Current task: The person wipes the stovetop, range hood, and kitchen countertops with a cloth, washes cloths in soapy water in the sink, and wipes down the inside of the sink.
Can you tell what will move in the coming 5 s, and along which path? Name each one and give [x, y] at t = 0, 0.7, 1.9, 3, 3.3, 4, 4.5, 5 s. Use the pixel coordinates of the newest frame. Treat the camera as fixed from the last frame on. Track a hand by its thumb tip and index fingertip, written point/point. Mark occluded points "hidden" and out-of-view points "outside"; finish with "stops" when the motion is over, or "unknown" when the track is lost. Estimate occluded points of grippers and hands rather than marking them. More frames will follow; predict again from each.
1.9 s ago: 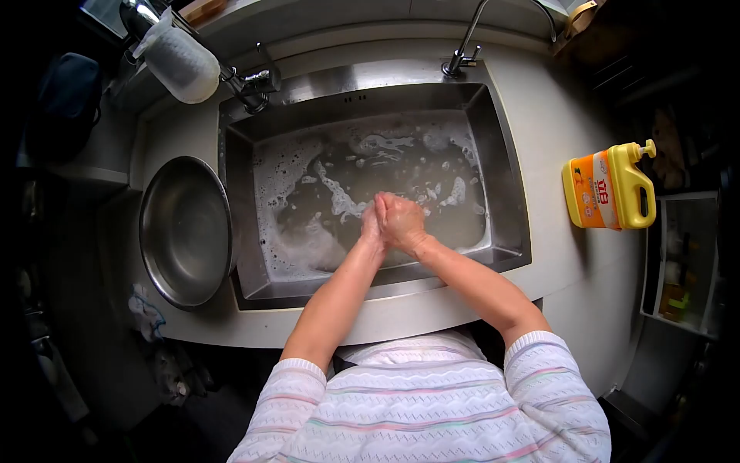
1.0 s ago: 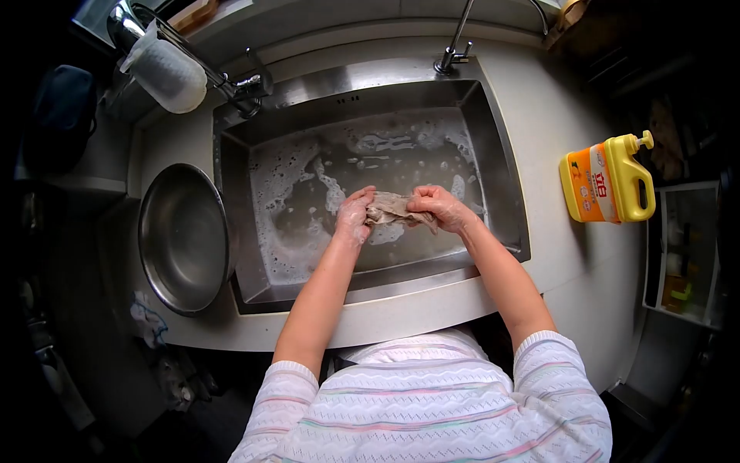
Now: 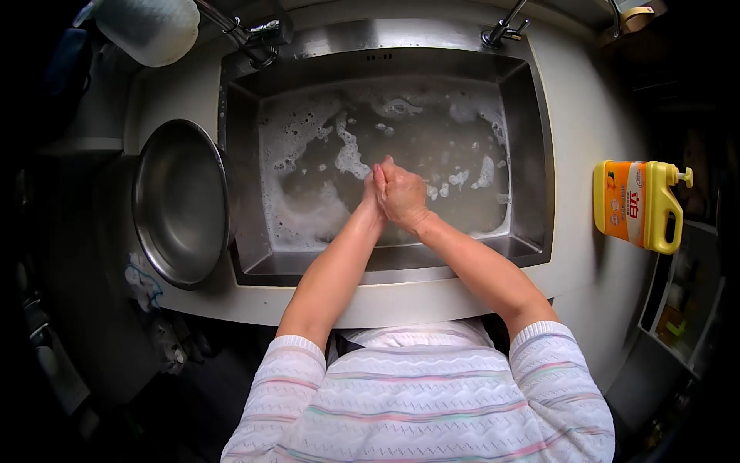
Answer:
brown patterned cloth: [411, 185] [407, 171] [428, 169] [452, 190] [451, 179] [452, 178] [407, 157] [417, 161]
white rag: hidden hidden hidden hidden hidden [423, 175] [412, 173] [399, 171]
dark gray cloth: hidden hidden [365, 160] [397, 167] [325, 103] hidden hidden hidden
left hand: [388, 158]/[396, 165] [376, 156]/[383, 158] [357, 139]/[360, 130] [392, 180]/[391, 162] [331, 177]/[308, 153] [400, 158]/[391, 157] [384, 155]/[396, 157] [391, 149]/[404, 157]
right hand: [375, 168]/[380, 174] [428, 155]/[429, 154] [452, 150]/[452, 157] [448, 171]/[451, 170] [453, 164]/[455, 165] [455, 159]/[459, 156] [379, 166]/[385, 168] [404, 154]/[404, 152]

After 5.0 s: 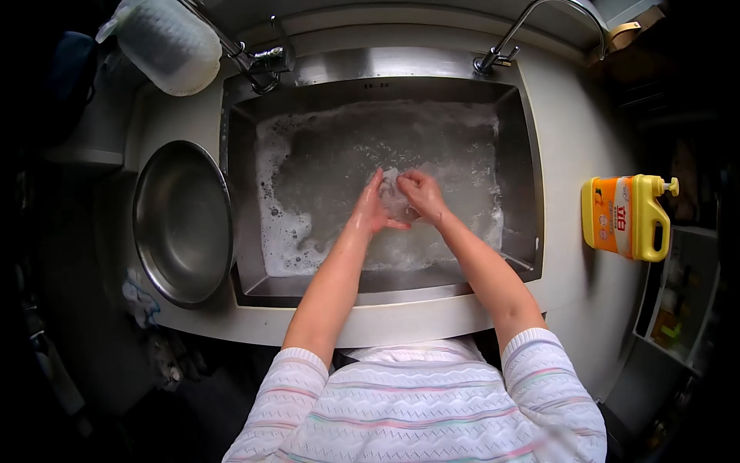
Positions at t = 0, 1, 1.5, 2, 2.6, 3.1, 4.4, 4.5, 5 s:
brown patterned cloth: [411, 187] [427, 194] [412, 205] [396, 216] [383, 199] [434, 198] [452, 182] [453, 184] [415, 169]
white rag: [394, 197] [400, 182] [390, 194] [381, 199] [396, 192] [408, 187] [370, 170] [380, 171] [426, 198]
left hand: [386, 175]/[399, 183] [373, 176]/[376, 176] [374, 166]/[393, 171] [371, 180]/[377, 176] [373, 177]/[386, 174] [374, 170]/[374, 178] [380, 177]/[374, 167] [387, 180]/[380, 173] [412, 178]/[420, 178]
right hand: [400, 180]/[399, 178] [436, 161]/[440, 165] [387, 189]/[387, 177] [384, 165]/[389, 170] [338, 229]/[350, 223] [444, 167]/[438, 182] [465, 172]/[469, 162] [455, 185]/[459, 172] [419, 188]/[416, 180]

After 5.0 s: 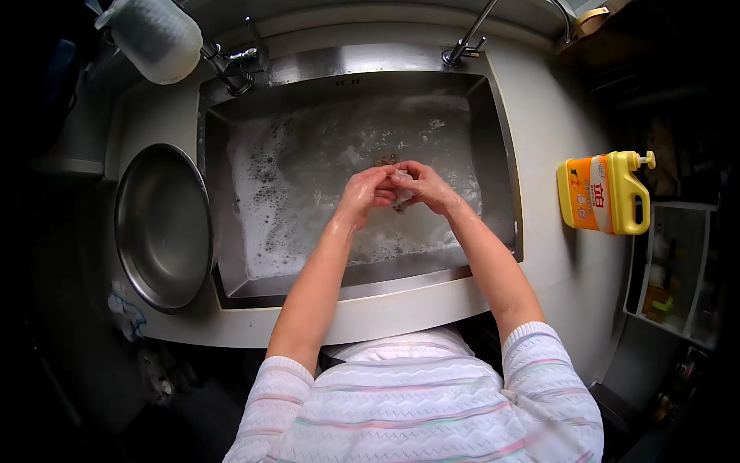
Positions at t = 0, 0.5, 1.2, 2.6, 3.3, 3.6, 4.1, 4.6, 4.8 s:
brown patterned cloth: [388, 161] [376, 187] [378, 198] [380, 184] [498, 239] [560, 279] [596, 312] [592, 298] [581, 285]
white rag: [401, 189] [348, 209] hidden hidden [467, 178] [544, 231] [578, 275] [588, 311] [595, 307]
left hand: [386, 169]/[394, 169] [355, 178]/[368, 177] [366, 170]/[388, 180] [388, 202]/[376, 185] [475, 227]/[485, 189] [542, 273]/[551, 240] [580, 286]/[582, 269] [570, 273]/[574, 267] [580, 316]/[591, 307]
right hand: [393, 179]/[390, 172] [359, 201]/[351, 195] [382, 242]/[379, 241] [383, 158]/[382, 169] [515, 258]/[513, 237] [584, 278]/[580, 271] [624, 310]/[623, 304] [591, 313]/[595, 295] [636, 288]/[635, 278]

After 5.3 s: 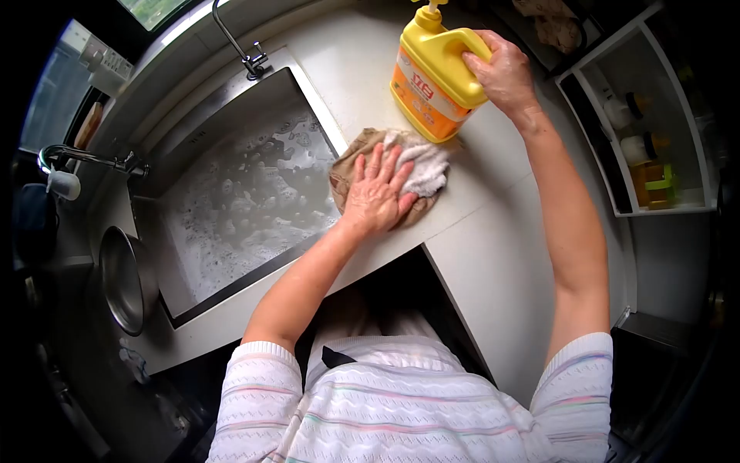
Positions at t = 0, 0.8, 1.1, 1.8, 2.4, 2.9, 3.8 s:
brown patterned cloth: [364, 174] [299, 51] [342, 75] [392, 45] [413, 67] [358, 48] [301, 102]
white rag: [421, 164] [334, 27] [387, 60] [429, 62] [461, 67] [403, 39] [330, 69]
yellow detergent jug: [437, 79] [577, 178] [552, 145] [557, 149] stops
left hand: [413, 194]/[409, 162] [337, 32]/[318, 24] [389, 83]/[378, 62] [433, 29]/[421, 20] [456, 86]/[454, 66] [397, 50]/[392, 32] [344, 94]/[322, 77]
right hand: [469, 51]/[467, 38] [602, 169]/[609, 162] [565, 137]/[584, 115] [461, 113]/[475, 96] [462, 110]/[477, 94] stops

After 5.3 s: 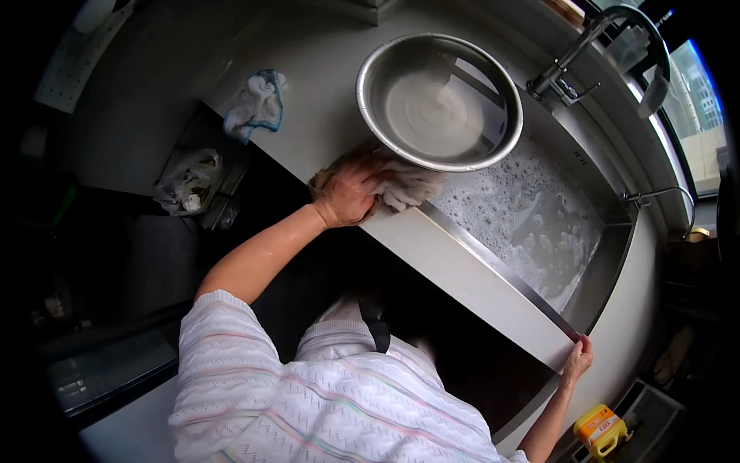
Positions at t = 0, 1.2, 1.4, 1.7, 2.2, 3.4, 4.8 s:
brown patterned cloth: [358, 176] [331, 79] [316, 73] [323, 49] [304, 135] [311, 138] [353, 168]
white rag: [407, 185] [362, 63] [338, 59] [344, 29] [292, 107] [306, 108] [316, 160]
white cloth with blue trim: [257, 104] [257, 104] [254, 99] [252, 114] [262, 62] [262, 74] [262, 74]
left hand: [372, 194]/[393, 174] [350, 77]/[345, 64] [274, 99]/[270, 82] [242, 122]/[241, 106] [258, 68]/[255, 54] [155, 204]/[155, 198] [375, 110]/[382, 110]
right hand: [581, 341]/[584, 334] [334, 162]/[338, 127] [301, 89]/[320, 57] [298, 46]/[313, 27] [289, 155]/[280, 132] [217, 157]/[225, 141] [321, 192]/[323, 159]

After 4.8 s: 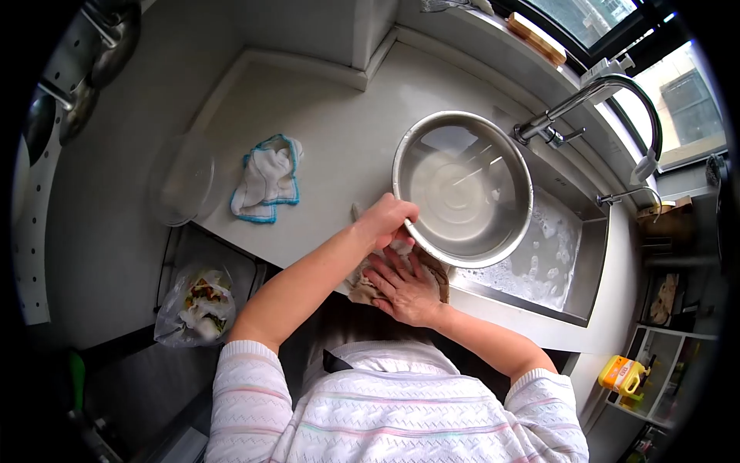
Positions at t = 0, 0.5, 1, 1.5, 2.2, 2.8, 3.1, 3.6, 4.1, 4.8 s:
brown patterned cloth: [405, 275] [398, 278] [426, 262] [448, 189] [433, 90] [476, 146] [460, 232] [454, 172] [466, 175] [531, 176]
white rag: [368, 278] hidden hidden hidden [403, 61] [493, 115] [473, 187] [445, 130] [442, 142] [538, 153]
stainless steel basin: [462, 189] [443, 182] [391, 158] [342, 165] [350, 162] [349, 165] [349, 163] [346, 166] [337, 171] [320, 173]
left hand: [417, 217]/[422, 215] [390, 205]/[392, 203] [329, 190]/[331, 185] [284, 215]/[288, 203] [297, 210]/[299, 204] [297, 208]/[300, 205] [293, 201]/[302, 201] [304, 219]/[280, 189] [301, 220]/[262, 195] [286, 229]/[259, 204]
right hand: [376, 302]/[368, 270] [371, 273]/[355, 248] [384, 263]/[363, 246] [420, 219]/[399, 203] [405, 77]/[405, 60] [471, 133]/[481, 119] [461, 232]/[460, 211] [428, 165]/[428, 137] [432, 187]/[428, 159] [547, 168]/[546, 156]

